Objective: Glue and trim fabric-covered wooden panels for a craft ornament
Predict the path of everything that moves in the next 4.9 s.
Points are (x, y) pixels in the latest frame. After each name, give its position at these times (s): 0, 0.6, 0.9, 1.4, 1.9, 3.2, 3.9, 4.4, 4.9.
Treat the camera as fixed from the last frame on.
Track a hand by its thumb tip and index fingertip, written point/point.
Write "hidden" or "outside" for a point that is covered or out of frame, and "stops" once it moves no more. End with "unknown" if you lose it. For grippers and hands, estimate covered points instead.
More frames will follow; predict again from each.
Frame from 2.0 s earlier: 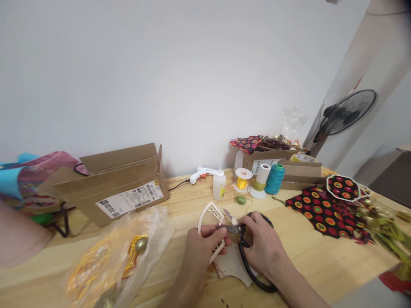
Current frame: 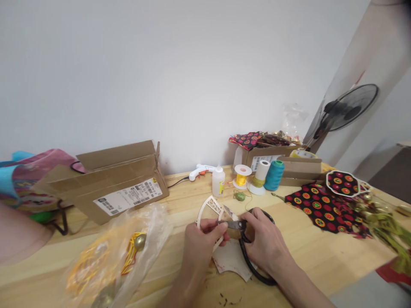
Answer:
fan-shaped wooden lattice frame: (210, 221) (215, 228) (209, 221) (207, 223) (210, 224) (210, 233) (207, 234) (211, 238) (211, 240)
left hand: (228, 222)/(229, 229) (234, 228)/(232, 235) (230, 229)/(222, 215) (227, 227)/(225, 223) (230, 225)/(228, 226) (234, 238)/(230, 249) (227, 234)/(225, 245) (236, 245)/(230, 258) (232, 241)/(227, 252)
right hand: (248, 235)/(240, 224) (251, 227)/(245, 217) (250, 232)/(241, 220) (250, 234)/(239, 225) (248, 232)/(241, 222) (250, 229)/(241, 221) (251, 234)/(241, 225) (252, 228)/(242, 221) (249, 238)/(241, 230)

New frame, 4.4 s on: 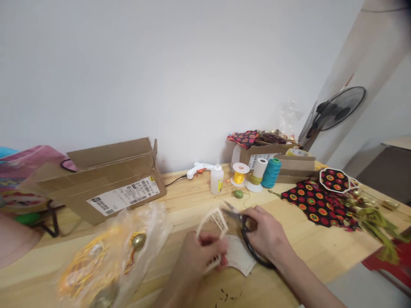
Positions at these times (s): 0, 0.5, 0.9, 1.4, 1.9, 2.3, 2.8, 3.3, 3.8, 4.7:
black-handled scissors: (244, 227) (243, 231) (248, 223) (250, 221) (252, 221) (242, 231) (241, 228) (240, 229) (254, 222) (268, 228)
fan-shaped wooden lattice frame: (211, 236) (212, 238) (213, 240) (223, 247) (205, 226) (204, 228) (203, 228) (203, 230) (216, 236) (234, 216)
left hand: (237, 242)/(232, 255) (233, 238)/(228, 249) (237, 244)/(232, 254) (245, 253)/(237, 266) (196, 210)/(213, 213) (218, 222)/(219, 219) (220, 224)/(223, 230) (218, 224)/(219, 223) (234, 236)/(231, 242) (217, 217)/(225, 226)
right hand: (250, 225)/(241, 218) (248, 234)/(240, 228) (253, 225)/(244, 217) (255, 221)/(248, 216) (249, 218)/(247, 210) (243, 231)/(237, 220) (247, 226)/(238, 218) (246, 230)/(237, 223) (245, 215)/(243, 208) (248, 218)/(253, 218)

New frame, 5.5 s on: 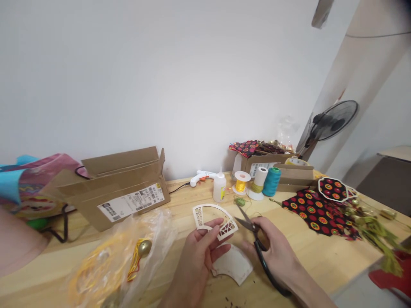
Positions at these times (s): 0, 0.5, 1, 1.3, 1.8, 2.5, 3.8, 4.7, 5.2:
black-handled scissors: (257, 238) (248, 243) (253, 242) (259, 232) (266, 233) (256, 243) (258, 227) (273, 234) (266, 235)
fan-shaped wooden lattice frame: (215, 219) (214, 226) (218, 229) (224, 234) (215, 227) (216, 214) (234, 225) (249, 223) (241, 226)
left hand: (220, 226)/(222, 221) (233, 239)/(230, 229) (231, 243)/(230, 235) (234, 250)/(233, 242) (226, 241)/(221, 222) (218, 225)/(222, 218) (237, 239)/(237, 231) (235, 239)/(238, 236) (229, 239)/(233, 244)
right hand: (247, 241)/(247, 226) (245, 244)/(243, 236) (248, 244)/(247, 235) (255, 230)/(257, 227) (255, 232)/(255, 220) (238, 240)/(237, 233) (239, 229)/(243, 220) (254, 223)/(260, 224) (245, 228)/(252, 229)

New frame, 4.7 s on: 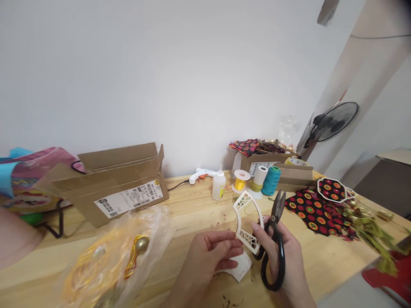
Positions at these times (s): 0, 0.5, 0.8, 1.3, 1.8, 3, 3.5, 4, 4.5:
black-handled scissors: (272, 233) (265, 234) (269, 233) (250, 237) (250, 241) (250, 245) stops
fan-shaped wooden lattice frame: (249, 222) (240, 225) (244, 224) (216, 239) (216, 250) (214, 253) (213, 250) (214, 250) (217, 257)
left hand: (234, 237)/(237, 235) (228, 237)/(231, 242) (237, 240)/(233, 228) (221, 222)/(223, 217) (234, 239)/(233, 238) (235, 242)/(231, 246) (235, 239)/(230, 245) (236, 244)/(230, 246) (239, 251)/(232, 252)
right hand: (253, 222)/(259, 223) (245, 227)/(251, 228) (249, 226)/(254, 227) (235, 238)/(236, 227) (246, 246)/(244, 234) (245, 248)/(246, 240) stops

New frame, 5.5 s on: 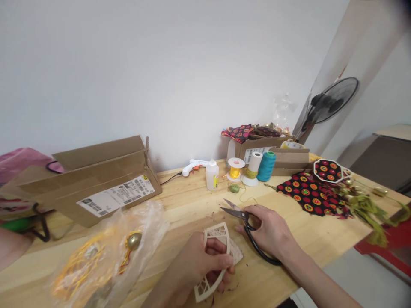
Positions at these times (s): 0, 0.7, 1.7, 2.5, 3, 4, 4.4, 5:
black-handled scissors: (246, 222) (244, 230) (250, 233) (247, 231) (247, 223) (247, 232) (247, 228) (246, 227)
fan-shaped wooden lattice frame: (216, 259) (219, 258) (207, 215) (206, 215) (211, 220) (200, 216) (203, 218) (203, 218)
left hand: (239, 261)/(230, 258) (236, 260)/(236, 244) (227, 228)/(229, 226) (221, 222)/(225, 225) (222, 225)/(227, 230) (216, 221)/(222, 224) (216, 222)/(220, 226) (217, 223)/(223, 227)
right hand: (243, 222)/(243, 215) (233, 236)/(228, 224) (248, 233)/(249, 230) (253, 232)/(245, 225) (253, 228)/(244, 221) stops

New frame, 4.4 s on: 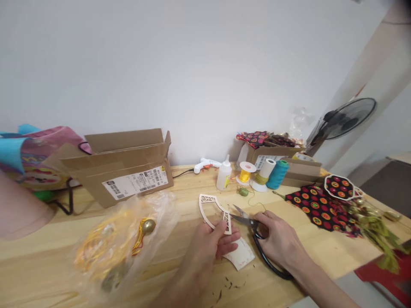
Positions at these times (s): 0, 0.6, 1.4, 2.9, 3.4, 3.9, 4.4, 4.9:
black-handled scissors: (254, 230) (253, 229) (257, 235) (294, 220) (249, 236) (246, 232) stops
fan-shaped wooden lattice frame: (215, 213) (215, 213) (215, 219) (206, 203) (219, 210) (214, 209) stops
left hand: (227, 219)/(231, 223) (229, 220)/(234, 225) (231, 228)/(237, 236) (216, 216)/(209, 236) (225, 227)/(228, 238) (224, 220)/(220, 239) stops
right hand: (263, 233)/(251, 225) (260, 232)/(250, 225) (266, 239)/(254, 233) (281, 220)/(280, 211) (242, 246)/(246, 231) (240, 235)/(241, 225) (238, 231)/(241, 223) (238, 232)/(241, 224)

